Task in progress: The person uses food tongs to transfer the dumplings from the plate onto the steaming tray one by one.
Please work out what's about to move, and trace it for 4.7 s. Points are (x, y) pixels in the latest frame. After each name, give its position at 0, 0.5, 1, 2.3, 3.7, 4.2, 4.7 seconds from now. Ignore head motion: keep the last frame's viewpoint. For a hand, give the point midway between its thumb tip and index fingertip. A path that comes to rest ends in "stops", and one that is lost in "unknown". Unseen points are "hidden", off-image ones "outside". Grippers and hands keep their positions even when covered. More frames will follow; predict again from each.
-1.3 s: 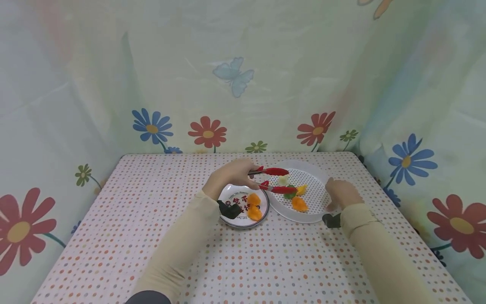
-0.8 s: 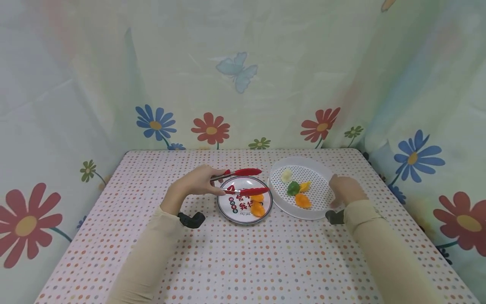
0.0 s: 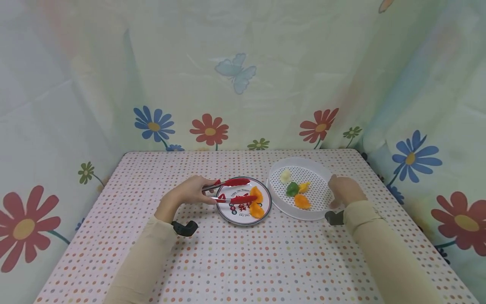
red food tongs: (228, 191) (232, 193) (236, 195) (233, 195) (256, 178) (269, 178) (275, 179)
orange dumpling: (256, 194) (256, 194) (255, 193) (255, 195) (276, 179) (282, 181) (285, 183)
left hand: (228, 192) (233, 193) (236, 196) (233, 197) (257, 179) (271, 178) (276, 180)

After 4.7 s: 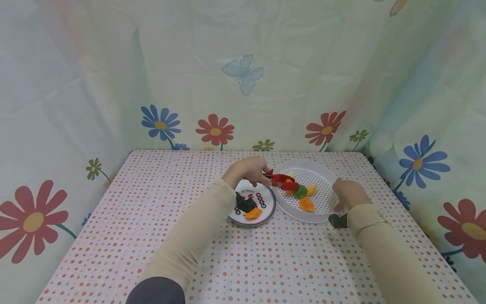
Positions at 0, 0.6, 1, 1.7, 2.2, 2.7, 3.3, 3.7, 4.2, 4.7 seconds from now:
red food tongs: (279, 181) (280, 181) (278, 179) (238, 203) (230, 209) (230, 207) (232, 208) (241, 202) (268, 188) (284, 187)
orange dumpling: (254, 214) (254, 214) (254, 214) (254, 214) (254, 214) (251, 208) (250, 206) (258, 201) (287, 188) (294, 194)
left hand: (281, 182) (282, 182) (280, 181) (238, 203) (230, 210) (230, 208) (231, 211) (240, 205) (269, 188) (285, 188)

